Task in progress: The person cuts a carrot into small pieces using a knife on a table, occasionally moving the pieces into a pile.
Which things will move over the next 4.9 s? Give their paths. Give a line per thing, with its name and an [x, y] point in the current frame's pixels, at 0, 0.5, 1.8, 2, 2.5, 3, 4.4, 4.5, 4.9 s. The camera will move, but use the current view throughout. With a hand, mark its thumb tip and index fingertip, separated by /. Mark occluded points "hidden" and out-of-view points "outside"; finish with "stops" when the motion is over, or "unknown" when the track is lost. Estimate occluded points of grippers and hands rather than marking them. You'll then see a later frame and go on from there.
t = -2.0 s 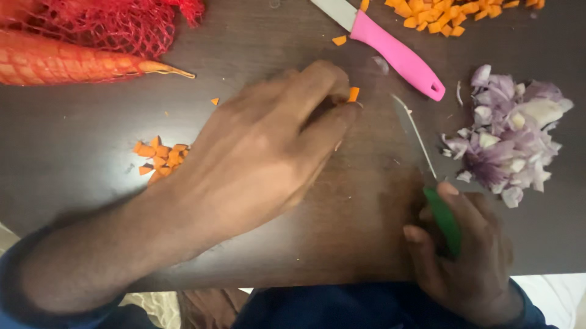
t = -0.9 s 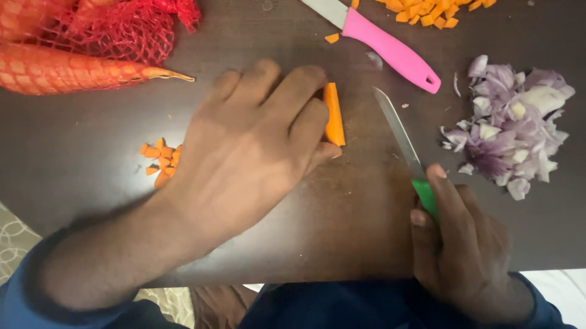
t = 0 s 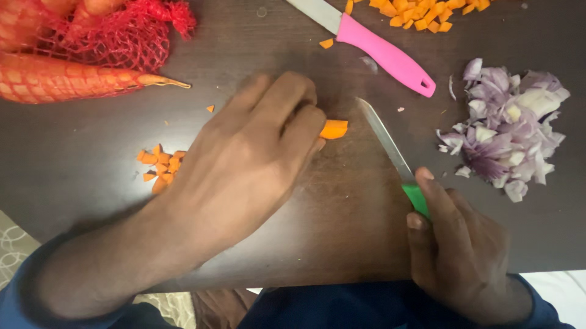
green-handled knife: [404, 172] [406, 172] [401, 180] [394, 182] [388, 184] [393, 179] [387, 179] stops
thick carrot wedge: [325, 130] [338, 137] [348, 136] [350, 137] [353, 138] [360, 154] [389, 138] [390, 138] [384, 140]
left hand: [316, 148]/[308, 128] [311, 156]/[319, 136] [318, 161]/[335, 140] [323, 156]/[340, 138] [328, 168]/[335, 152] [351, 189]/[363, 140] [383, 162]/[375, 121] [384, 161]/[376, 120] [371, 133]/[369, 109]
right hand: [417, 210]/[428, 172] [419, 213]/[433, 176] [416, 215]/[424, 179] [405, 215]/[412, 180] [402, 218]/[406, 183] [406, 214]/[413, 179] [402, 217]/[404, 177] [403, 219]/[405, 179] [411, 219]/[406, 176]

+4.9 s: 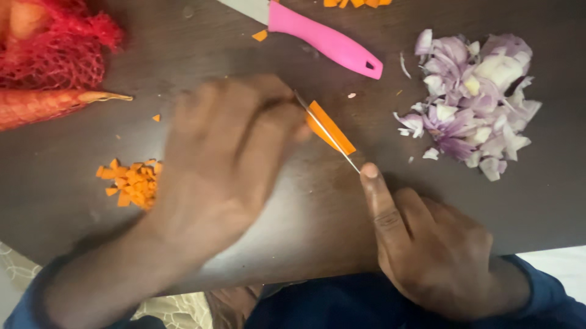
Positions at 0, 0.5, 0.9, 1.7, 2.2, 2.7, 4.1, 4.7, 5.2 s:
green-handled knife: [355, 167] [356, 167] [360, 170] [360, 167] [356, 164] [351, 169] [385, 178] [360, 177] [353, 181]
thick carrot wedge: [329, 129] [329, 129] [329, 129] [329, 129] [329, 129] [319, 147] [224, 82] stops
thin carrot stick: hidden hidden hidden [329, 124] [329, 124] [329, 124] [321, 128] [314, 118] [308, 115]
left hand: [306, 135]/[294, 110] [283, 136]/[300, 108] [281, 130]/[293, 115] [285, 139]/[291, 119] [285, 138]/[293, 116] [283, 140]/[293, 117] [289, 162]/[284, 146] [287, 159]/[288, 130] [285, 156]/[294, 123]
right hand: [390, 203]/[371, 163] [389, 197]/[375, 161] [409, 204]/[376, 168] [397, 198]/[379, 159] [390, 198]/[370, 166] [381, 205]/[364, 175] [397, 206]/[402, 168] [381, 211]/[378, 176] [375, 214]/[373, 182]

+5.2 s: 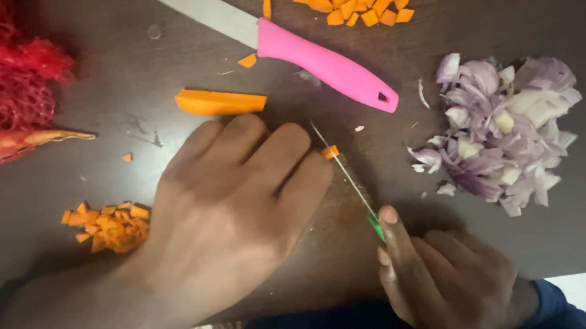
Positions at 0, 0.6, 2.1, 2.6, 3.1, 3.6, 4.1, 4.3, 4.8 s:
green-handled knife: [364, 203] [359, 211] [362, 206] [358, 203] [358, 202] [355, 206] stops
thin carrot stick: [327, 154] [322, 143] [323, 141] [322, 140] [325, 138] [324, 141] stops
left hand: [300, 198]/[312, 166] [294, 195]/[304, 157] [302, 192]/[296, 170] [300, 188]/[306, 159] [302, 192]/[304, 157] [300, 188]/[306, 160] [297, 189]/[300, 164] [298, 184]/[304, 159] [297, 184]/[300, 162]

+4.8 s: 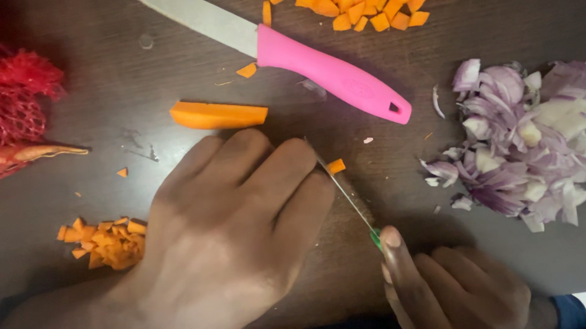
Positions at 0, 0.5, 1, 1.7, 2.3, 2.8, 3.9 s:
thin carrot stick: [333, 167] [322, 175] [321, 175] stops
left hand: [304, 210]/[308, 188] [301, 202]/[301, 178] [294, 209]/[299, 178] [295, 214]/[291, 194] [288, 213]/[284, 195] [291, 211]/[287, 191] [292, 211]/[291, 192]

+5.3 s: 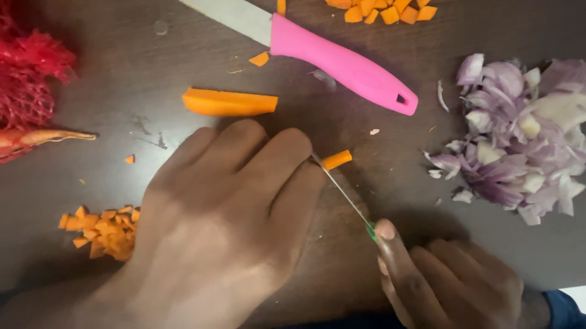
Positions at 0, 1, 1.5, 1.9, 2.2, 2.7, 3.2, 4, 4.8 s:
green-handled knife: [361, 215] [361, 206] [359, 205] [358, 207] [359, 203] [357, 206] [357, 208] [364, 201] [362, 199]
left hand: [300, 203]/[304, 177] [293, 198]/[294, 184] [291, 203]/[299, 175] [301, 183]/[285, 189] [291, 198]/[289, 186] [286, 199]/[284, 185] [285, 201]/[279, 188] [272, 203]/[269, 196] [282, 197]/[274, 193]
right hand: [390, 245]/[385, 218] [395, 240]/[384, 211] [389, 242]/[384, 215] [391, 245]/[381, 216] [392, 240]/[380, 212] [392, 241]/[380, 212] [390, 243]/[380, 214] [394, 236]/[383, 207] [393, 236]/[380, 206]

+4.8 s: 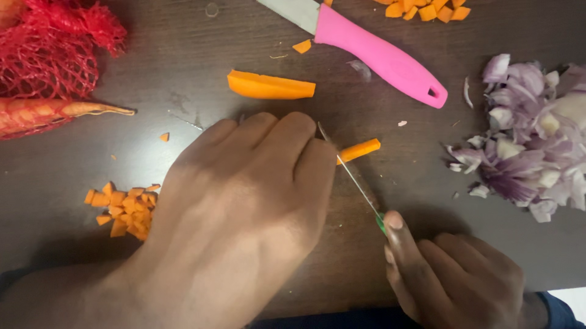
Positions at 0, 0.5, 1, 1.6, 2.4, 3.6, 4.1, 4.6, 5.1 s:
green-handled knife: [371, 204] [367, 207] [370, 203] [370, 202] [369, 201] [373, 201] [379, 191] [376, 191] [372, 187]
thin carrot stick: [343, 156] [342, 157] [345, 156] [346, 156] [345, 155] [358, 164] [365, 164] stops
left hand: [307, 186]/[301, 180] [305, 186]/[300, 183] [307, 186]/[302, 183] [308, 188]/[303, 181] [309, 189]/[306, 174] [305, 200]/[310, 189] [315, 191]/[316, 184] [319, 189]/[318, 181] [322, 188]/[318, 184]
right hand: [399, 243]/[390, 210] [394, 246]/[389, 214] [396, 244]/[389, 210] [396, 242]/[391, 208] [396, 240]/[388, 207] [391, 237]/[390, 208] [393, 232]/[396, 203] [389, 228]/[391, 200] [383, 227]/[386, 200]

